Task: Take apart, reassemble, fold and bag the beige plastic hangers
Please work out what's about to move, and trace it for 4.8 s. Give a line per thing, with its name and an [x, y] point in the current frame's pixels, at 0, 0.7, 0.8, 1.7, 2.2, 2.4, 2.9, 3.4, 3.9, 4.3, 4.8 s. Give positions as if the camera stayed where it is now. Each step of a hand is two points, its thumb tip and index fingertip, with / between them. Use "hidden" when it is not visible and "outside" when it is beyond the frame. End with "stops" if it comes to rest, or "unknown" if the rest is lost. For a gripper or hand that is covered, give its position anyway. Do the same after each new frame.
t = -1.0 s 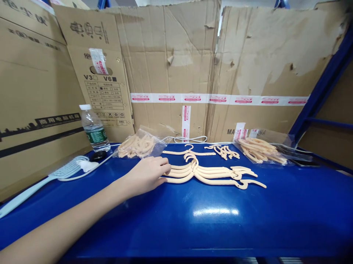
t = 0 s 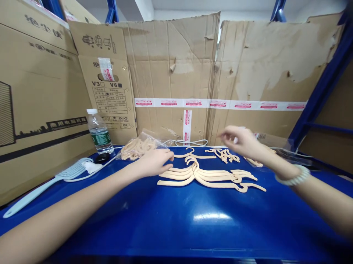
beige folding hanger: [190, 155] [189, 154] [189, 152] [186, 150] [186, 155] [186, 157] [186, 158] [188, 159] [188, 162] stops
beige hanger end piece: [212, 150] [210, 143] [213, 136] [223, 150] [218, 152] [218, 151] [225, 150] [225, 154] [223, 157] [224, 156] [227, 154]
left hand: [171, 165]/[171, 163] [182, 157]/[182, 152] [182, 155]/[182, 150] [171, 164]/[174, 160] [172, 167]/[177, 163] [173, 167]/[177, 164] [173, 168]/[177, 165] [173, 168]/[177, 167] [173, 169]/[177, 167] [175, 170]/[178, 168] [177, 171]/[180, 170]
right hand: [217, 144]/[214, 142] [208, 142]/[210, 144] [212, 135]/[213, 139] [229, 149]/[232, 155] [225, 156]/[225, 150] [224, 158]/[226, 156] [223, 161]/[225, 160] [222, 165]/[224, 165] [220, 164]/[223, 166] [220, 165]/[225, 166] [220, 164]/[226, 165]

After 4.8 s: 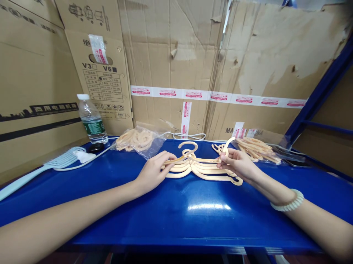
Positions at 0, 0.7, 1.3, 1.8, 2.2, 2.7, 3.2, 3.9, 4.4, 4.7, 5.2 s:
beige folding hanger: [188, 155] [187, 151] [187, 154] [190, 162] [190, 175] [190, 171] [190, 167] [190, 167] [193, 166] [195, 166] [195, 166]
beige folding hanger: [191, 171] [191, 171] [191, 171] [191, 171] [191, 171] [191, 171] [191, 171] [191, 164] [193, 163] stops
beige hanger end piece: [226, 147] [228, 147] [230, 150] [236, 167] [239, 180] [237, 175] [235, 172] hidden hidden hidden hidden
left hand: [174, 163]/[177, 162] [174, 163]/[178, 161] [169, 160]/[172, 161] [167, 171]/[168, 173] [170, 181]/[169, 183] [169, 173]/[170, 177] [169, 170]/[169, 173] [170, 168]/[170, 171] [171, 169]/[172, 172] [173, 173]/[174, 175] [175, 175]/[173, 177]
right hand: [218, 157]/[223, 158] [219, 155]/[223, 157] [226, 145]/[226, 146] [240, 165]/[237, 164] [243, 181]/[242, 178] [237, 175]/[241, 173] [235, 171]/[238, 168] [209, 176]/[204, 158] [212, 172]/[205, 161] [214, 172]/[206, 161] [230, 149]/[225, 149]

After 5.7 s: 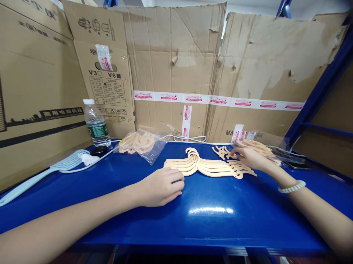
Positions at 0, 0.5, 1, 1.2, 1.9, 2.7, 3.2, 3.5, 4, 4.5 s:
beige folding hanger: [197, 169] [197, 169] [197, 169] [197, 169] [197, 169] [201, 158] [212, 150] [211, 153] [211, 156] [207, 162]
beige hanger end piece: [232, 155] [232, 155] [186, 156] [174, 172] [155, 160] [152, 154] [161, 153] [162, 154] [163, 154] [158, 155]
left hand: [181, 190]/[179, 193] [181, 192]/[179, 194] [193, 189]/[191, 180] [189, 175]/[185, 179] [170, 156]/[167, 164] [171, 156]/[166, 159] [174, 157]/[168, 158] [174, 159]/[169, 159] [173, 161]/[169, 161] [171, 163]/[165, 162]
right hand: [239, 155]/[230, 157] [238, 156]/[228, 154] [210, 174]/[200, 165] [201, 197]/[188, 182] [204, 169]/[202, 157] [211, 164]/[213, 165] [217, 158]/[216, 157] [218, 159]/[217, 158] [218, 160]/[216, 158] [216, 165]/[215, 165]

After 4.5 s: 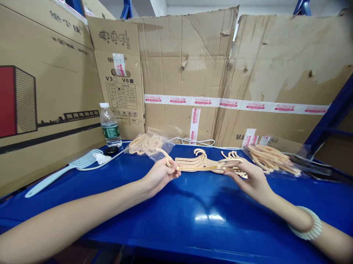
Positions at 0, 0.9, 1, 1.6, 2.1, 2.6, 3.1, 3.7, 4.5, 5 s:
beige folding hanger: [218, 167] [223, 151] [220, 154] [214, 181] [208, 174] [208, 174] [211, 179] [212, 175] stops
left hand: [180, 166]/[174, 165] [190, 174]/[183, 177] [198, 203]/[195, 208] [193, 207]/[204, 203] [193, 207]/[207, 188] [197, 216]/[197, 180] [195, 214]/[203, 186] [193, 201]/[199, 180] [197, 205]/[205, 188] [197, 207]/[204, 188]
right hand: [227, 171]/[226, 171] [228, 161]/[227, 158] [226, 164]/[226, 163] [223, 195]/[231, 192] [224, 178]/[222, 179] [219, 176]/[214, 171] [222, 187]/[223, 183] [223, 180]/[228, 181] [249, 163]/[247, 166] [250, 159]/[248, 163]

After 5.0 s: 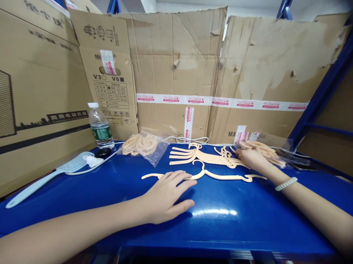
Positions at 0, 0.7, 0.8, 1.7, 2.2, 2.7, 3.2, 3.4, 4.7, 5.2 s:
beige folding hanger: [196, 158] [196, 158] [196, 158] [199, 149] [210, 142] [210, 145] [210, 149] [210, 148] [203, 142] [202, 155]
beige hanger end piece: [234, 151] [186, 176] [186, 178] [160, 147] [161, 148] [163, 148] [163, 149] [162, 153] hidden hidden
left hand: [192, 202]/[199, 184] [199, 188]/[197, 186] [197, 184]/[193, 188] [173, 155]/[171, 153] [170, 154]/[168, 153] [171, 156]/[168, 155] [172, 156]/[168, 156] [171, 158]/[167, 158] [168, 158]/[165, 153] [199, 229]/[221, 218]
right hand: [241, 154]/[239, 158] [203, 184]/[203, 183] [202, 187]/[201, 186] [218, 159]/[220, 160] [224, 152]/[222, 150] [224, 152]/[223, 152] [225, 153]/[223, 152] [225, 154]/[223, 153] [223, 158]/[220, 155] [222, 170]/[221, 168]

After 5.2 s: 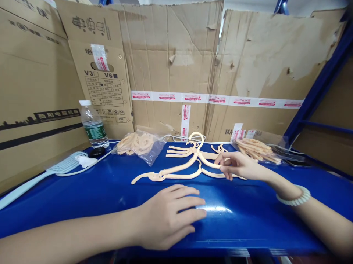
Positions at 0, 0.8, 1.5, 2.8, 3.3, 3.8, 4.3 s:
beige folding hanger: [197, 153] [202, 175] [202, 172] stops
left hand: [194, 230]/[217, 218] [192, 224]/[202, 207] [189, 206]/[194, 192] [187, 204]/[195, 199] [186, 205]/[196, 198] [186, 205]/[196, 199] [196, 199]/[198, 180]
right hand: [218, 169]/[218, 167] [230, 185]/[233, 182] [226, 181]/[222, 173] [233, 153]/[225, 154] [232, 152]/[226, 154] [230, 152]/[227, 156] [218, 149]/[218, 147]

